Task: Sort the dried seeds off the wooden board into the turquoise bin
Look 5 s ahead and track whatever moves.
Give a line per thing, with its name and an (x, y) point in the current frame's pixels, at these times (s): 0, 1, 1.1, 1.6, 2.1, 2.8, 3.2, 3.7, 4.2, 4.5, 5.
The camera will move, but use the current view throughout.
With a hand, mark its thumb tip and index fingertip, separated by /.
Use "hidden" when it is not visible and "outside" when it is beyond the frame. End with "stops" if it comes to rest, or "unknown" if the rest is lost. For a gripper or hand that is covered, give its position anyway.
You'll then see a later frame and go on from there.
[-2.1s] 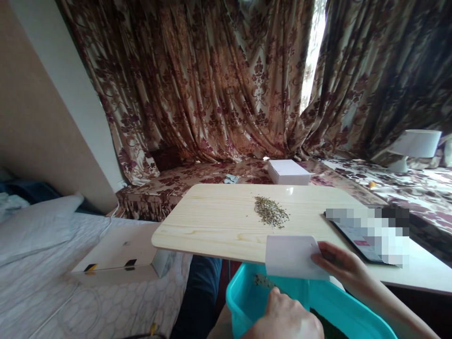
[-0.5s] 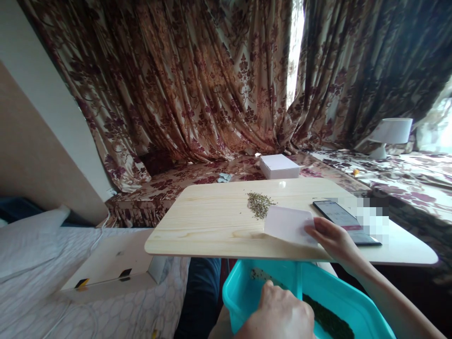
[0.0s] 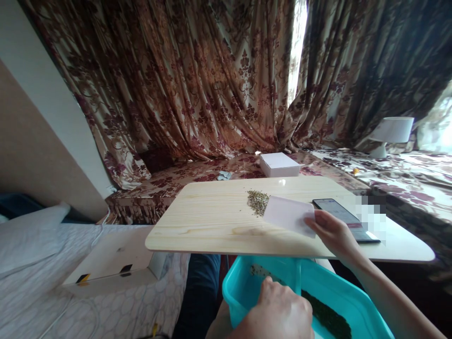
translucent white plastic scraper: (290, 216) (303, 218) (308, 213) (300, 209) (299, 211) (299, 212) (299, 214) (298, 214) (300, 215) stops
turquoise divided plastic bin: (297, 301) (289, 302) (276, 300) (254, 298) (251, 290) (249, 291) (249, 292) (251, 293) (252, 296) (253, 296) (255, 292)
left hand: (303, 325)/(297, 320) (292, 328)/(289, 326) (275, 320)/(278, 325) (252, 302)/(262, 299) (250, 299)/(257, 296) (247, 295)/(255, 293) (248, 296)/(256, 294) (248, 297)/(257, 295) (251, 297)/(260, 294) stops
right hand: (302, 219)/(305, 217) (317, 221)/(318, 218) (322, 213)/(323, 211) (313, 211)/(313, 207) (316, 212)/(313, 208) (314, 212)/(312, 207) (315, 212)/(313, 208) (313, 212)/(311, 208) (316, 213)/(313, 208) stops

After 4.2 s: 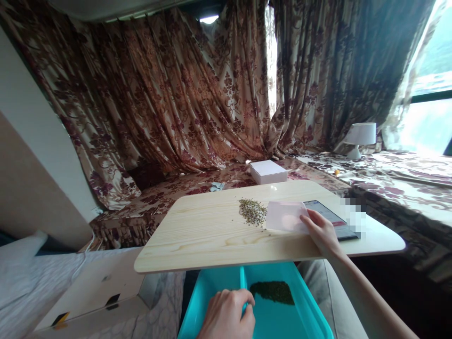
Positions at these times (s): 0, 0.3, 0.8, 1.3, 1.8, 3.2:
translucent white plastic scraper: (287, 218) (287, 218) (287, 220) (286, 219) (284, 221) (282, 241)
right hand: (300, 214)/(298, 210) (299, 214)/(297, 210) (301, 215)/(299, 211) (298, 214)/(296, 211) (297, 216)/(295, 213) (296, 234)/(293, 232)

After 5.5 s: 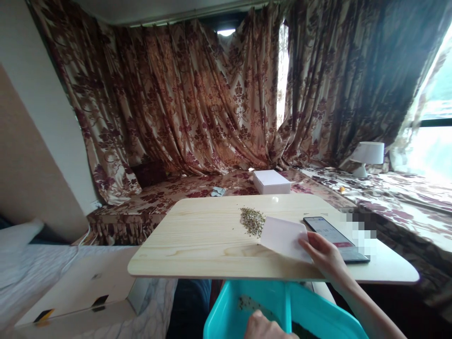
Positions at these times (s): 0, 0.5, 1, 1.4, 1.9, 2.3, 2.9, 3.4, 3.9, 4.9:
translucent white plastic scraper: (285, 238) (278, 247) (287, 234) (279, 230) (279, 230) (284, 233) (278, 232) (275, 233) (269, 242) (286, 226)
right hand: (299, 239)/(300, 237) (291, 246)/(291, 248) (300, 237)/(301, 235) (290, 232)/(291, 229) (289, 232)/(292, 229) (295, 236)/(298, 233) (289, 234)/(291, 232) (287, 235)/(288, 233) (281, 241)/(282, 242) (296, 228)/(298, 226)

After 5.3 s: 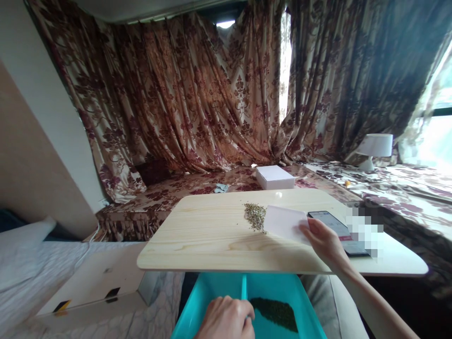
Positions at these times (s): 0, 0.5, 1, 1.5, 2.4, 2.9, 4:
translucent white plastic scraper: (287, 224) (290, 225) (290, 227) (287, 228) (286, 229) (288, 226) (286, 234)
right hand: (298, 226)/(301, 223) (302, 228)/(305, 226) (300, 228)/(304, 227) (298, 228)/(302, 227) (298, 231)/(302, 228) (297, 228)/(302, 226) (298, 236)/(300, 233)

